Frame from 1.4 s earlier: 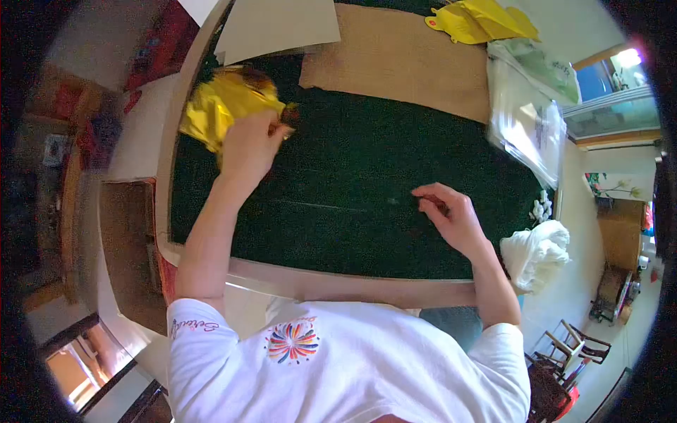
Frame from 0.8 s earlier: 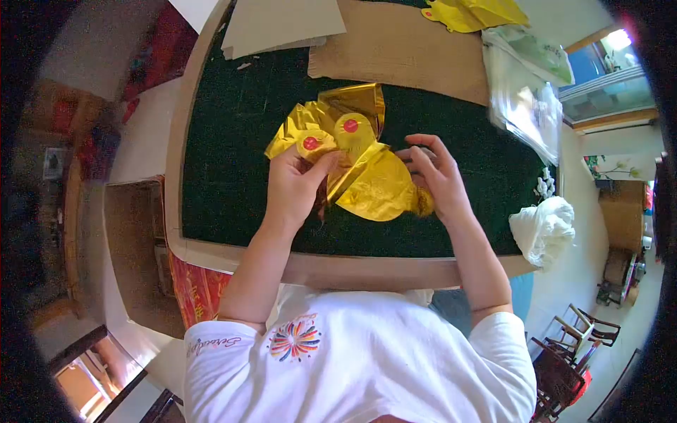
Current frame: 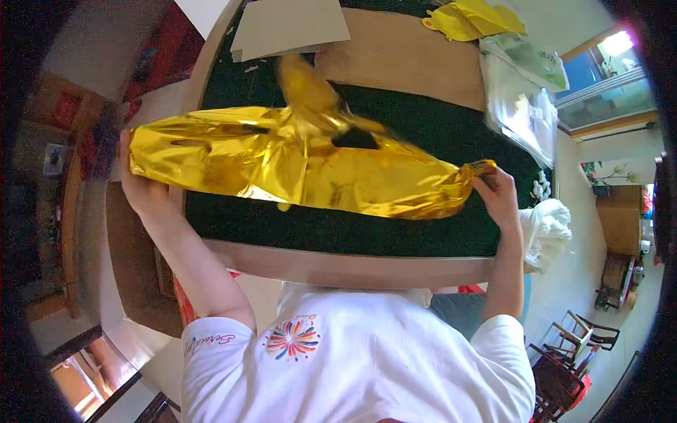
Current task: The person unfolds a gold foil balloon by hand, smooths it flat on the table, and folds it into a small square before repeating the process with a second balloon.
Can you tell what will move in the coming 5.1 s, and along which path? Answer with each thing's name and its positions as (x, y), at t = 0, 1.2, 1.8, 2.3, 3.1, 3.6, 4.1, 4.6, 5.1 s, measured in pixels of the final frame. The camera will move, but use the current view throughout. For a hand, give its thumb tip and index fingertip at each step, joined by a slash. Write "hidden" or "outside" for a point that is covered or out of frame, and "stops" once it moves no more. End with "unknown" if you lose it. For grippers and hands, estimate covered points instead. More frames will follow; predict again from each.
gold foil letter A balloon: (296, 180) (384, 187) (307, 168) (320, 164) (343, 208) (338, 230) (309, 193) (224, 131) (172, 130)
gold foil letter A balloon: (338, 164) (356, 18) (511, 55) (552, 64) (535, 161) (522, 181) (493, 157) (480, 140) (485, 144)
left hand: (122, 144)/(136, 130) (324, 156)/(311, 140) (206, 129)/(199, 113) (276, 105)/(265, 93) (299, 187)/(289, 150) (311, 218)/(300, 184) (269, 168)/(268, 165) (181, 129)/(202, 123) (142, 122)/(124, 128)
right hand: (472, 179)/(468, 170) outside (619, 125)/(617, 105) (649, 149)/(647, 129) (616, 170)/(609, 144) (603, 182)/(598, 160) (578, 166)/(578, 151) (572, 168)/(572, 151) (567, 164)/(567, 148)

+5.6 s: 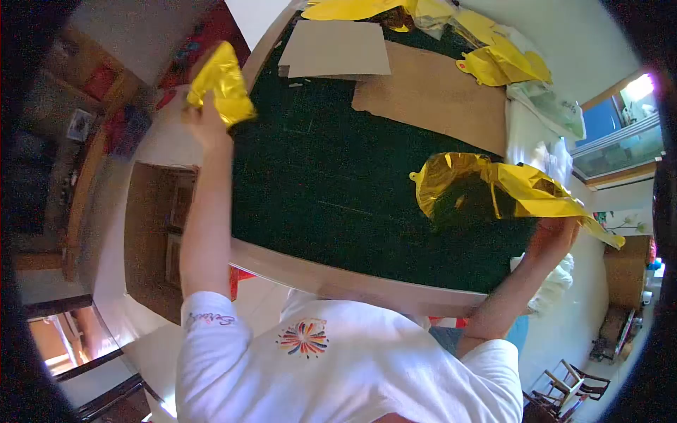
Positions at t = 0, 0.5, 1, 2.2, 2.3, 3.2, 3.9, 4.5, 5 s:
gold foil letter A balloon: (224, 87) (266, 118) (257, 117) stops
gold foil letter A balloon: (502, 190) (501, 197) (500, 199) (480, 155) (470, 170) (425, 155) (436, 177) stops
gold foil letter balloon: (505, 63) (505, 63) (505, 63) (505, 63) (505, 63) (505, 63) (507, 60) (515, 59) (583, 56)
left hand: (204, 90)/(202, 91) (304, 167)/(288, 146) (235, 98)/(236, 74) (371, 113)/(421, 133) (351, 102)/(394, 118) unknown
right hand: (572, 216)/(574, 200) (573, 223)/(577, 205) (575, 224)/(579, 208) (526, 76)/(525, 77) (516, 112)/(514, 113) (457, 194)/(459, 168) (479, 81)/(482, 81) (545, 54)/(547, 54) unknown

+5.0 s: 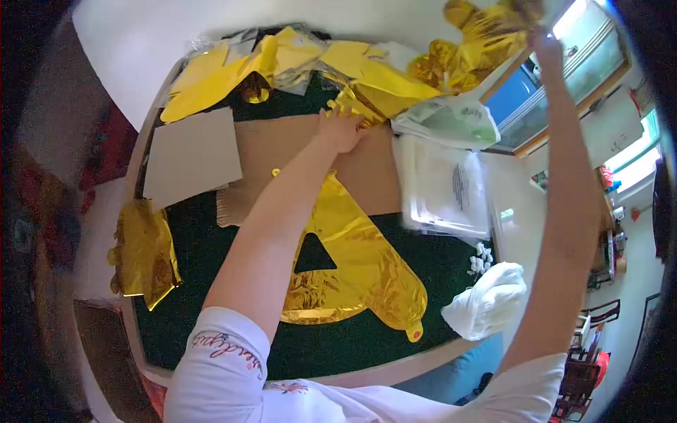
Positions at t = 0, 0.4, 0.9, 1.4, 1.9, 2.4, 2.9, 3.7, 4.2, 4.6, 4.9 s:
gold foil letter balloon: (478, 44) (579, 103) (615, 136) (515, 235) (319, 261) (296, 248) (303, 267) (316, 268) (325, 278) (326, 265) (326, 265)
right hand: (527, 32)/(529, 27) (614, 67)/(617, 67) unknown

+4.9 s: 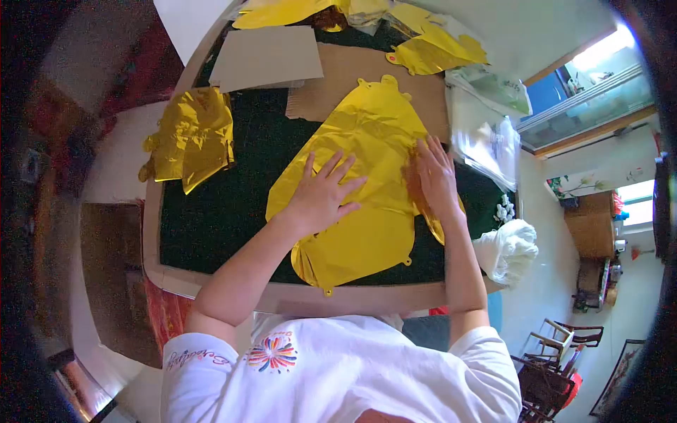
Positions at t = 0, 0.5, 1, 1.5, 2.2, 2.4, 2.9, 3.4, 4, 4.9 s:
gold foil letter balloon: (300, 7) (300, 7) (300, 7) (300, 7) (304, 13) (311, 10) (322, 7) (333, 6) (342, 9) outside
left hand: (354, 206)/(361, 177) (355, 201)/(362, 170) (334, 137)/(336, 104) (273, 23)/(268, 19) (261, 4)/outside (260, 8)/outside outside outside outside outside
right hand: (419, 161)/(419, 140) (392, 169)/(389, 147) (423, 158)/(420, 137) (444, 156)/(440, 139) (356, 21)/(351, 17) (341, 19)/(338, 16) (317, 15)/(318, 9) outside outside outside

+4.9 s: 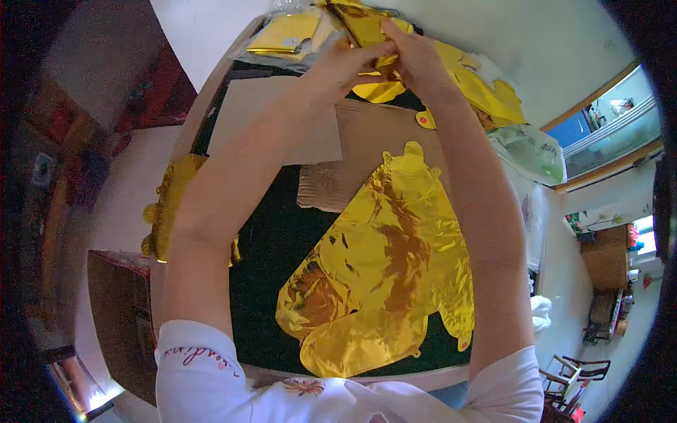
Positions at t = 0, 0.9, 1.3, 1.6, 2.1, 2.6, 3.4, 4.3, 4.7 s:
gold foil letter balloon: (372, 44) (549, 35) (584, 47) (577, 142) (466, 213) (396, 269) (646, 271) (590, 105) (612, 198)
gold foil letter balloon: hidden hidden hidden hidden hidden hidden hidden (316, 63) (238, 31)
gold foil letter balloon: (379, 89) (323, 50) (281, 52) stops
left hand: (392, 47)/(393, 42) (256, 29)/(262, 30) (340, 46)/(350, 41) (394, 179)/(396, 144) (373, 325)/(398, 297) (357, 359)/(359, 340) unknown
right hand: (380, 26)/(372, 36) (602, 78)/(606, 66) unknown

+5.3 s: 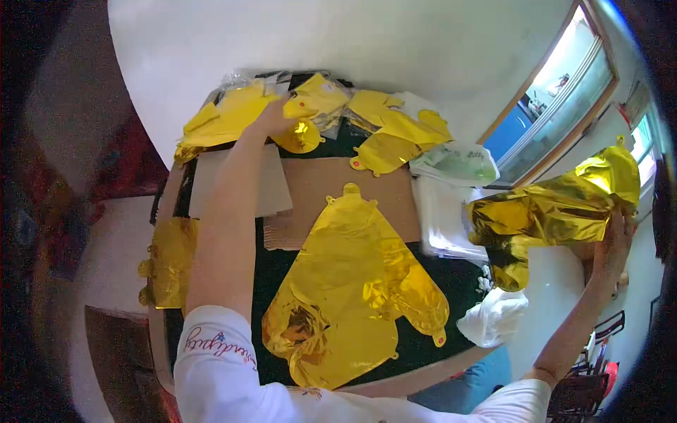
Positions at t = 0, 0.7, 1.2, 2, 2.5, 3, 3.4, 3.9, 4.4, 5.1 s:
gold foil letter balloon: (555, 209) (464, 294) (356, 300) (356, 328) (360, 356) (379, 280) (435, 314) (352, 310) (355, 301) (351, 304)
gold foil letter balloon: (233, 118) (246, 141) stops
left hand: (292, 118)/(287, 92) (393, 375)/(391, 352) (340, 349)/(339, 336) (338, 342)/(331, 307) (353, 385)/(359, 351) (330, 334)/(323, 308) (349, 316)/(349, 283) (314, 306)/(316, 293) (324, 283)/(325, 262) (331, 293)/(333, 276)
right hand: (614, 216)/(620, 202) (532, 170)/(527, 155) (390, 206)/(392, 193) (375, 304)/(377, 280) (359, 297)/(334, 273) (424, 246)/(425, 225) (501, 248)/(504, 206) (392, 274)/(387, 260) (394, 265)/(393, 252) (373, 282)/(373, 262)

